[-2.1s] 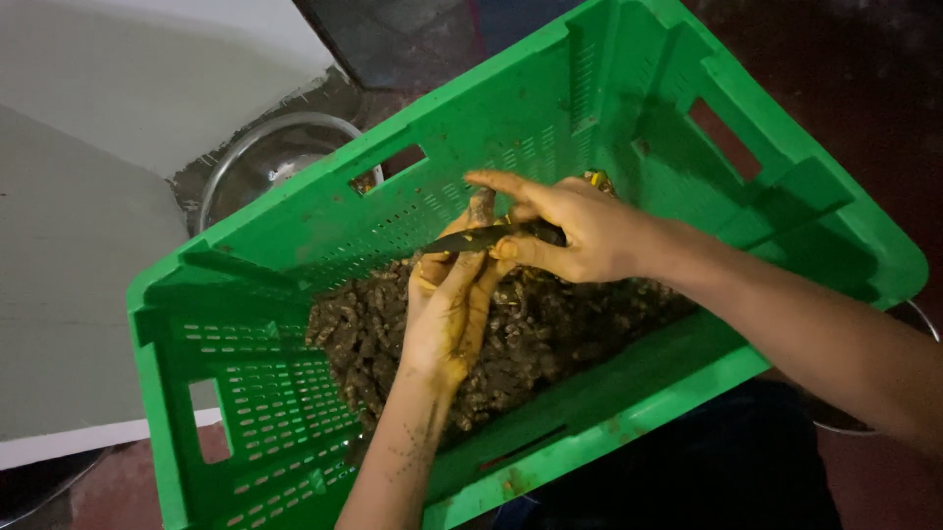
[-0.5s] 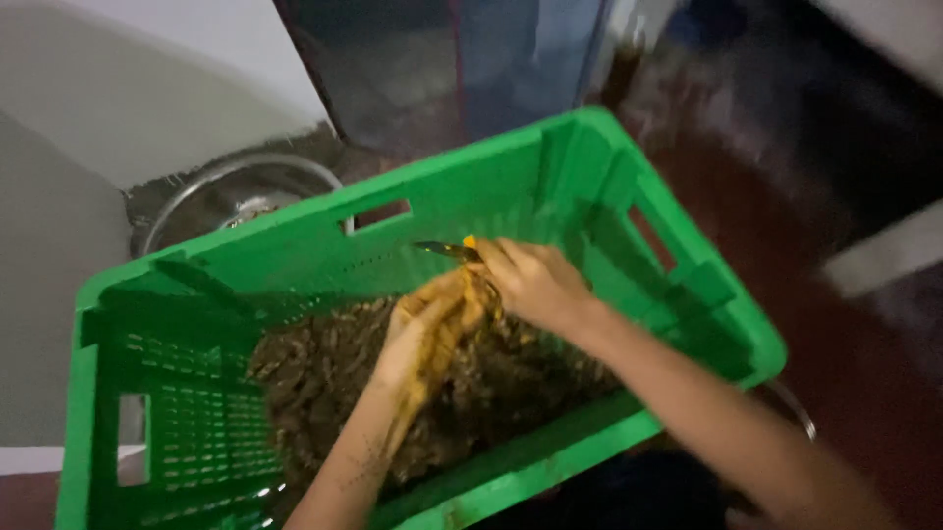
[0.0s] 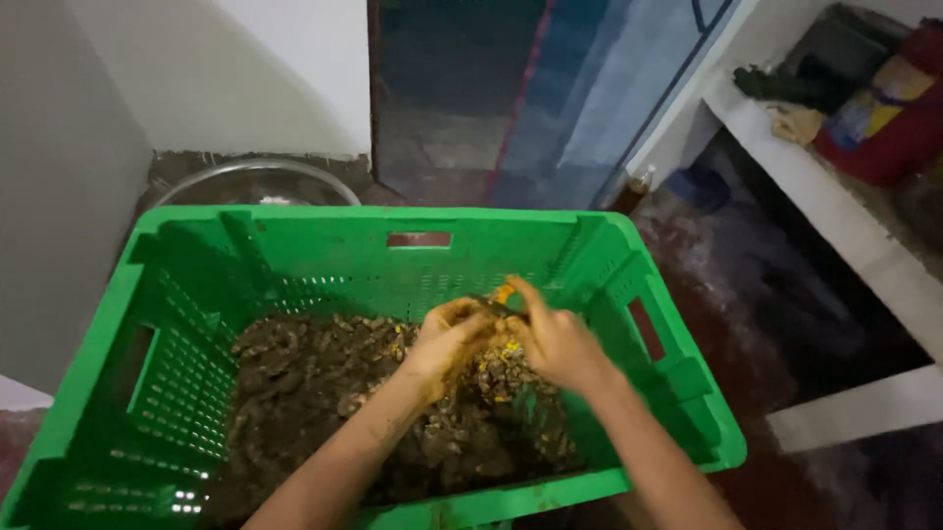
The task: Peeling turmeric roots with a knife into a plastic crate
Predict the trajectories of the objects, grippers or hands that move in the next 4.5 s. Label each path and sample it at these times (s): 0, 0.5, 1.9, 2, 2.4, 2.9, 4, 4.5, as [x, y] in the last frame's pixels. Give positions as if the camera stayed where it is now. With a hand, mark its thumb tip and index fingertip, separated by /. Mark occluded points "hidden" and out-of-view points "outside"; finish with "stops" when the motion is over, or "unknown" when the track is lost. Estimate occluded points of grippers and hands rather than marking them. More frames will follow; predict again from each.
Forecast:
dark-bladed kitchen knife: [501, 309] [529, 282] [510, 319] [511, 321] [508, 316] [521, 319] [520, 317] [537, 296]
small turmeric root: [494, 306] [489, 305] [497, 316] [500, 314] [502, 317] [504, 320] [504, 323] [521, 320]
left hand: [495, 312]/[492, 307] [498, 320]/[491, 304] [502, 330]/[505, 333] [503, 332]/[507, 333] [500, 334]/[500, 341] [504, 339]/[506, 335] [507, 340]/[506, 338] [509, 345]/[512, 322]
right hand: [517, 329]/[514, 283] [528, 298]/[527, 283] [526, 334]/[512, 287] [525, 336]/[514, 284] [527, 333]/[521, 298] [533, 335]/[519, 283] [539, 322]/[517, 281] [546, 295]/[521, 299]

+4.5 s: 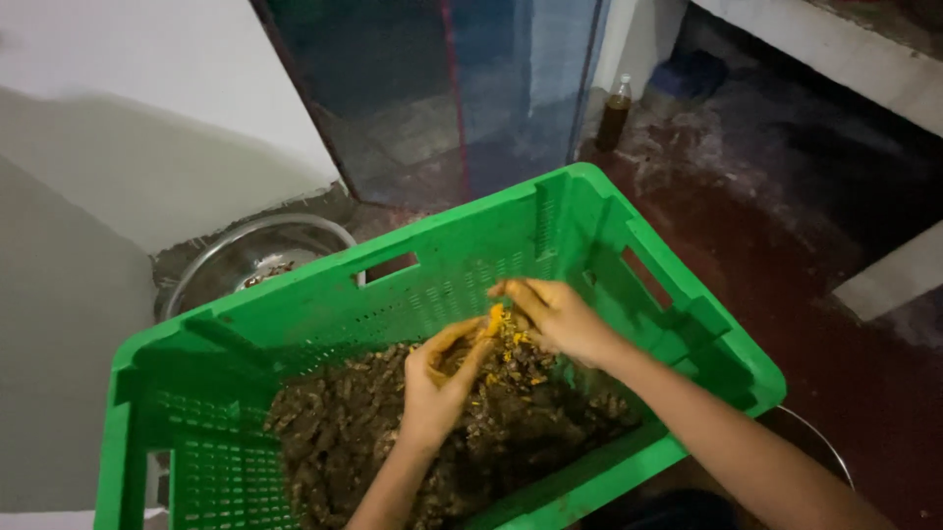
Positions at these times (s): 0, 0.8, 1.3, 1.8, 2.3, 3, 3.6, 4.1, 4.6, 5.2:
dark-bladed kitchen knife: [504, 291] [480, 337] [476, 339] [490, 302] [484, 332] [479, 332] [511, 302] [478, 342] [483, 326] [471, 343]
small turmeric root: [492, 322] [474, 329] [474, 325] [482, 329] [479, 324] [471, 328] [476, 334] [472, 326] [478, 341] [474, 322]
left hand: [485, 351]/[484, 326] [479, 352]/[476, 332] [479, 354]/[467, 335] [487, 347]/[470, 348] [476, 350]/[471, 345] [478, 348]/[456, 350] [481, 354]/[464, 351] [471, 350]/[465, 344] [477, 351]/[462, 356] [476, 346]/[464, 352]
right hand: [511, 289]/[490, 298] [493, 345]/[481, 299] [489, 351]/[481, 298] [502, 318]/[492, 302] [497, 346]/[476, 303] [498, 342]/[481, 288] [505, 307]/[498, 301] [487, 356]/[475, 305] [487, 345]/[477, 307] [488, 360]/[479, 301]

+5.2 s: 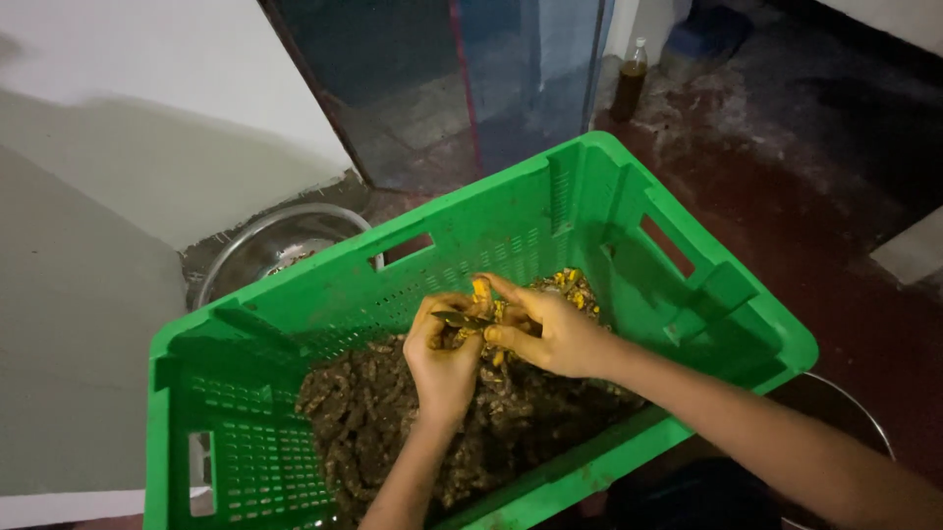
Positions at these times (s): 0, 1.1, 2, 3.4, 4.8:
dark-bladed kitchen knife: [477, 322] [486, 306] [478, 317] hidden [624, 246]
left hand: [482, 325]/[469, 332] [493, 322]/[472, 342] [477, 313]/[464, 295] [349, 355]/[342, 359] [413, 401]/[417, 382]
right hand: [495, 339]/[484, 280] [495, 323]/[475, 287] [490, 337]/[471, 266] [878, 425]/[885, 466] [626, 261]/[582, 277]

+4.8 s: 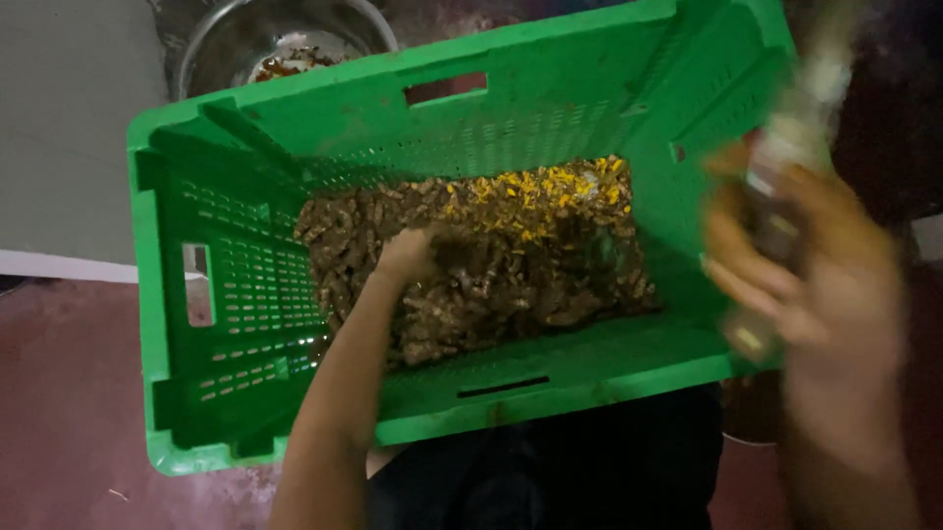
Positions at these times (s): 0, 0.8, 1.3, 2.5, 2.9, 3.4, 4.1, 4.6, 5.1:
dark-bladed kitchen knife: [799, 132] [508, 157] [498, 186] [544, 123] [516, 135] [517, 125] [527, 118] [523, 130] [523, 132]
long knobby turmeric root: hidden hidden hidden [489, 182] [477, 177] [486, 176] [499, 174] [490, 173] [495, 157]
left hand: [427, 264]/[433, 246] [475, 217]/[472, 193] [439, 313]/[444, 307] [475, 151]/[490, 157] [462, 145]/[474, 152] [476, 153]/[479, 150] [486, 149]/[494, 158] [469, 144]/[474, 154] [504, 173]/[494, 147]
right hand: [789, 154]/[713, 164] [521, 192]/[536, 179] [529, 205]/[533, 179] [509, 172]/[515, 180] [507, 167]/[511, 185] [509, 175]/[517, 193] [510, 155]/[517, 190] [515, 165]/[530, 207] [513, 164]/[528, 201]

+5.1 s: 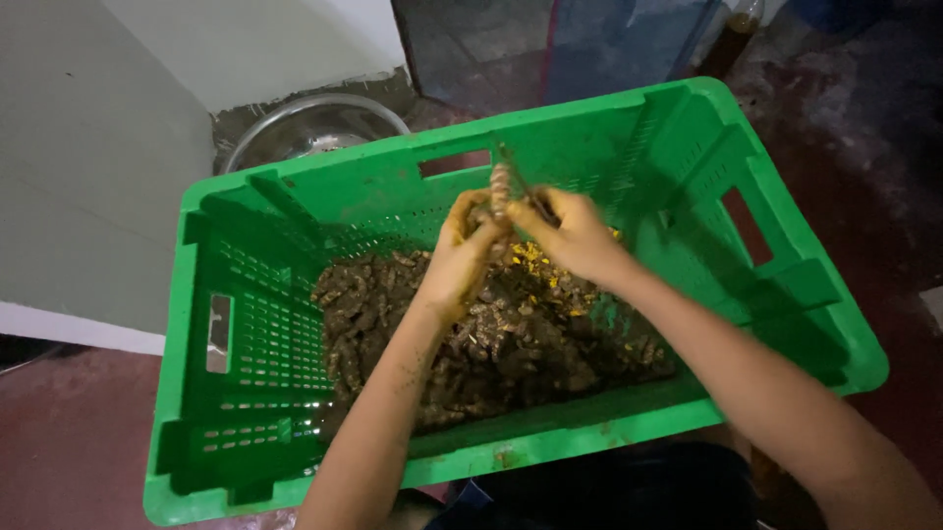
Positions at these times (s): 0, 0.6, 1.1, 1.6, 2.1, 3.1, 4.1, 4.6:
dark-bladed kitchen knife: [520, 180] [522, 196] [473, 263] [522, 205] [530, 195] [527, 186] [520, 188] [539, 182]
long knobby turmeric root: [498, 203] [508, 206] [467, 226] [485, 206] [494, 190] [487, 186] [493, 183] [507, 195]
left hand: [506, 218]/[498, 197] [497, 205]/[507, 201] [462, 188]/[482, 204] [486, 215]/[487, 203] [487, 214]/[492, 193] [486, 200]/[499, 204] [498, 209]/[477, 198] [511, 204]/[494, 205]
right hand: [512, 206]/[527, 238] [510, 224]/[533, 250] [504, 253]/[490, 229] [524, 229]/[525, 219] [532, 228]/[535, 205] [566, 227]/[564, 197] [561, 212]/[574, 206] [565, 211]/[584, 195]

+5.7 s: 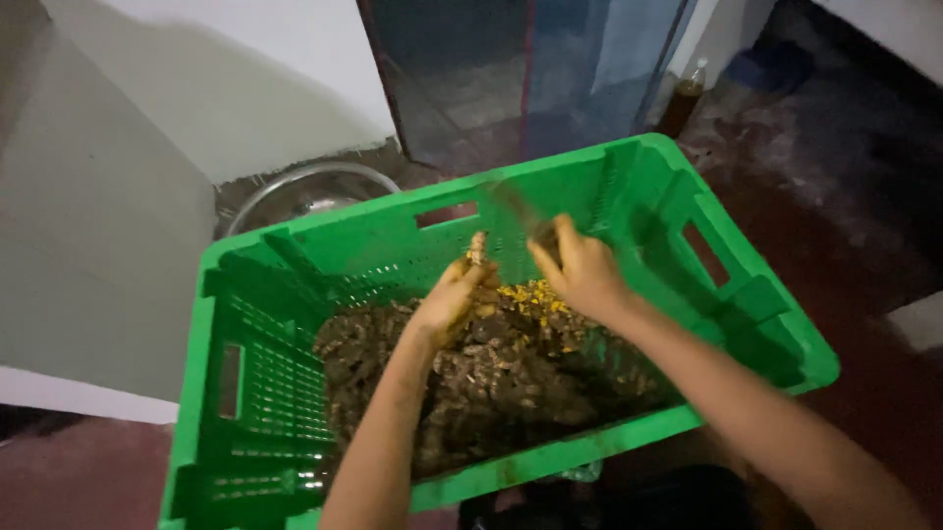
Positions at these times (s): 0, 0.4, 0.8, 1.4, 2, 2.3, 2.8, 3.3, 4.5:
dark-bladed kitchen knife: [528, 215] [556, 207] [515, 236] [540, 230] [516, 263] [527, 280] [520, 286] [518, 272] [516, 264]
long knobby turmeric root: [476, 261] [477, 266] [480, 261] [497, 270] [526, 251] [539, 259] [534, 259] stops
left hand: [488, 255]/[493, 263] [479, 253]/[495, 262] [481, 259]/[493, 271] [490, 256]/[505, 268] [516, 266]/[533, 251] [518, 272]/[532, 258] [519, 286]/[528, 256] [515, 278]/[527, 264] [514, 280]/[522, 270]
right hand: [530, 255]/[549, 239] [536, 241]/[556, 222] [539, 262]/[550, 243] [550, 255]/[564, 236] [538, 277]/[545, 220] [547, 288]/[555, 222] [542, 300]/[542, 227] [544, 287]/[541, 229] [539, 284]/[523, 234]

